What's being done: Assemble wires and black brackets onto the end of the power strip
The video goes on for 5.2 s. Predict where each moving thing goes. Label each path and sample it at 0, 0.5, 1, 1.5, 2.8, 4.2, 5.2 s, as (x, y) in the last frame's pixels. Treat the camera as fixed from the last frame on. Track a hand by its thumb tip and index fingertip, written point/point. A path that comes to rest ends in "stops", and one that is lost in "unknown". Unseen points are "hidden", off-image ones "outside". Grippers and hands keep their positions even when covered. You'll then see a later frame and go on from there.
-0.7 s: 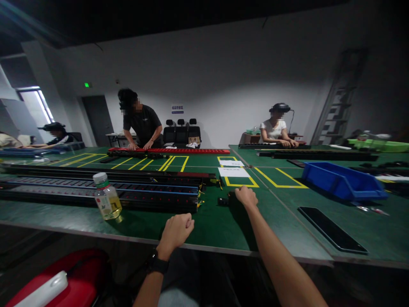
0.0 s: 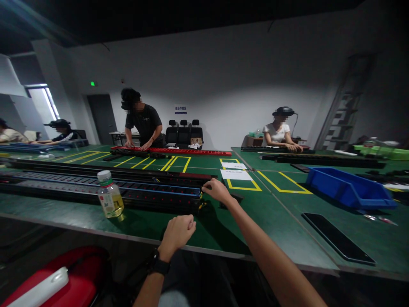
short yellow-green wire: (202, 193) (202, 190) (212, 188) (224, 188) (221, 187) (222, 188) (225, 188)
right hand: (204, 189)/(204, 189) (202, 193)/(200, 194) (214, 184)/(213, 187) (224, 189)/(224, 192) (220, 194)/(219, 198) (219, 194)/(219, 198) (227, 181)/(226, 184)

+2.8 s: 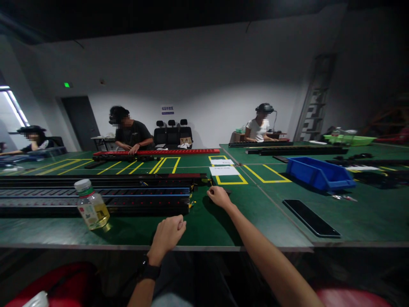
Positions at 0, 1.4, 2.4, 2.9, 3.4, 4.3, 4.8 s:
right hand: (209, 191)/(209, 196) (209, 192)/(208, 196) (215, 178)/(214, 182) (233, 179)/(232, 182) (218, 180)/(218, 179) (206, 186)/(209, 190) (211, 184)/(212, 188)

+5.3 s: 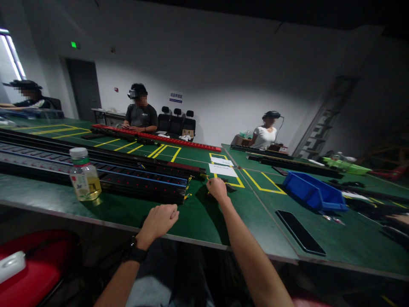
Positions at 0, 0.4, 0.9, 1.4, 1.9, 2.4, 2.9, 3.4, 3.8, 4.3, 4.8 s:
right hand: (210, 182)/(209, 185) (209, 182)/(209, 188) (209, 182)/(210, 183) (215, 182)/(215, 180) (192, 176)/(190, 173) (189, 176)/(188, 177) (206, 178)/(208, 178) (225, 177)/(223, 181) (216, 184)/(216, 189) (215, 188)/(216, 189) (215, 189)/(217, 190)

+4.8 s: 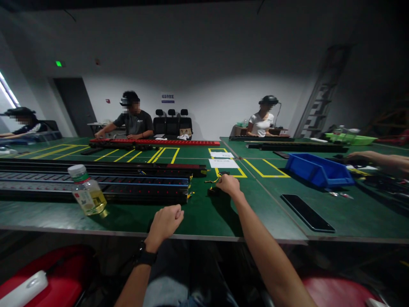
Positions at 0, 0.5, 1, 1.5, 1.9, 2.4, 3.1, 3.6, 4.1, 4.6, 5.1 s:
short yellow-green wire: (212, 182) (197, 184) (200, 184) (196, 190) (196, 190) (196, 190) stops
short yellow-green wire: hidden (222, 176) (222, 176) (222, 176) (222, 176) (222, 176) (222, 176) (222, 176) (212, 182) (214, 181) (217, 180)
left hand: (180, 212)/(175, 219) (190, 197)/(188, 197) (190, 185)/(191, 184) (188, 186)/(187, 188) (187, 186)/(185, 189) (187, 186)/(185, 189) (191, 190)/(190, 194) (189, 195)/(188, 194) stops
right hand: (218, 184)/(220, 184) (196, 183)/(201, 187) (194, 184)/(195, 188) (197, 193)/(193, 194) (196, 192)/(193, 194) (196, 192)/(193, 195) (196, 192)/(194, 195) (196, 191)/(195, 190) (214, 173)/(216, 180) (224, 168)/(220, 174) (205, 189)/(213, 190)

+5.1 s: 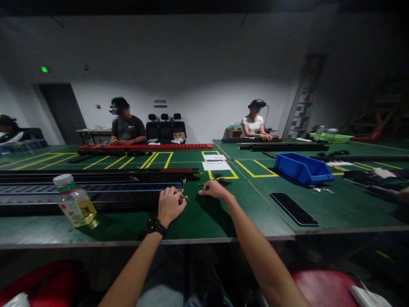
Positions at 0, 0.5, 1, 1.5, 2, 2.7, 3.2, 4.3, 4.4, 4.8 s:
black bracket: (204, 193) (204, 185) (193, 191) (196, 190) (194, 194) (187, 197) (186, 199) stops
right hand: (198, 192)/(206, 194) (201, 175)/(205, 182) (192, 194)/(198, 193) (197, 195)/(194, 185) (198, 195)/(197, 195) (189, 198)/(188, 196) (189, 197)/(190, 199) (195, 197)/(193, 197) (194, 190)/(194, 192) (211, 174)/(208, 179)

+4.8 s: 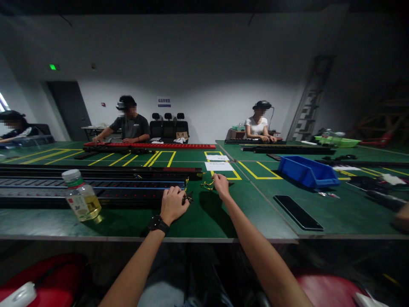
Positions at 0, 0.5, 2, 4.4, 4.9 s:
short yellow-green wire: (208, 184) (204, 185) (199, 187) hidden (205, 176)
left hand: (186, 199)/(184, 198) (186, 199)/(184, 198) (186, 199)/(184, 198) (183, 184)/(185, 183) (184, 183)/(186, 186)
right hand: (214, 174)/(210, 178) (207, 188)/(207, 189) (203, 191)/(201, 191) unknown

